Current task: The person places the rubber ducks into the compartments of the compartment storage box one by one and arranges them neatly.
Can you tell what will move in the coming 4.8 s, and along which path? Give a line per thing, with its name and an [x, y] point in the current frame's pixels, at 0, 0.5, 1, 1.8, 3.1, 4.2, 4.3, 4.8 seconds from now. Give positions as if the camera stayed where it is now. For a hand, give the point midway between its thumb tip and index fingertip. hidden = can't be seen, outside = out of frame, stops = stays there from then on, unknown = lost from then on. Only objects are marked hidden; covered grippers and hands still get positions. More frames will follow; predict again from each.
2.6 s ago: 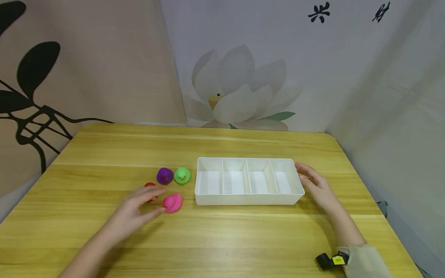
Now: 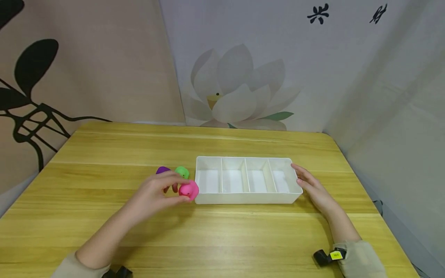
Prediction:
pink rubber duck: [189, 190] [208, 182] [230, 180] [263, 175] [283, 172] [282, 180] stops
left hand: [187, 194] [205, 188] [228, 183] [263, 178] [284, 171] [282, 179] stops

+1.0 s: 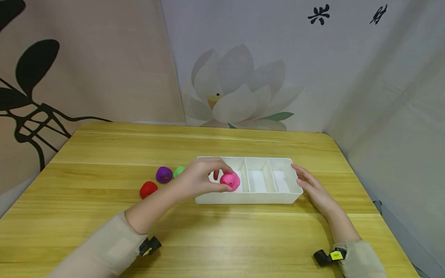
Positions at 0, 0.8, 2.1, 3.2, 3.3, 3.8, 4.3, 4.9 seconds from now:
pink rubber duck: [230, 181] [263, 176] [283, 173] [282, 180] stops
left hand: [228, 184] [262, 179] [284, 171] [282, 180] stops

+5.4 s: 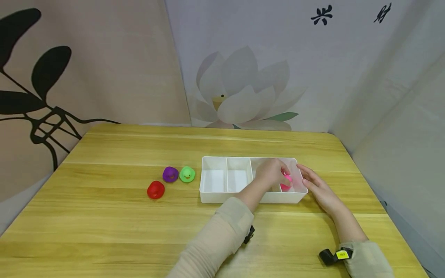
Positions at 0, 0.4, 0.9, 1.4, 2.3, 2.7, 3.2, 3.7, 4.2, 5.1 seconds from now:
left hand: [286, 180] [286, 180] [286, 180] [286, 180] [286, 180] [286, 180] [286, 179] [285, 176] [280, 179] [235, 188]

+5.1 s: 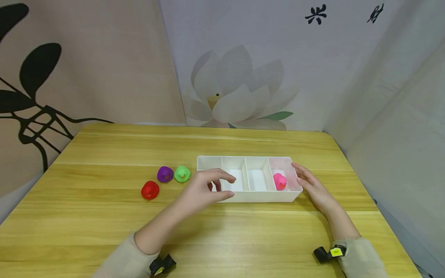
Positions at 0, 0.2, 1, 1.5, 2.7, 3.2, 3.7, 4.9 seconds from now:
red rubber duck: [150, 190] [150, 190] [150, 190] [150, 190] [150, 191] [151, 191] [157, 191] [206, 186]
left hand: [230, 188] [216, 190] [160, 188] [139, 187] [146, 190] [147, 189] [153, 190] [204, 186]

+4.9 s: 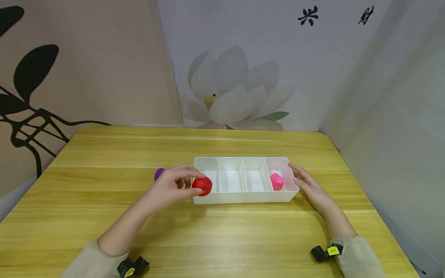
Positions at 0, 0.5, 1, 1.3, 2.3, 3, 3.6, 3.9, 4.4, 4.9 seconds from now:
red rubber duck: [202, 186] [220, 179] [240, 172] [246, 173] [253, 176] [253, 179] stops
left hand: [199, 186] [217, 180] [238, 172] [245, 172] [252, 174] [253, 177] [251, 178] [251, 179] [252, 178] [251, 174]

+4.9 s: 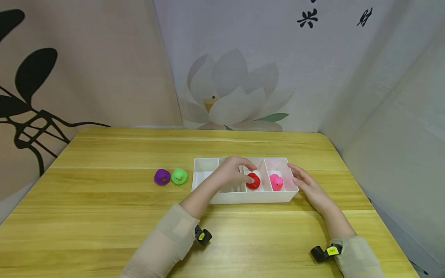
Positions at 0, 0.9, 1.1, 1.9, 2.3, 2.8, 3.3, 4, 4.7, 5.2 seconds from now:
left hand: [251, 175] [232, 174] [223, 174] [184, 177] [168, 173] [158, 172] [158, 174] [158, 175] [158, 174] [159, 171]

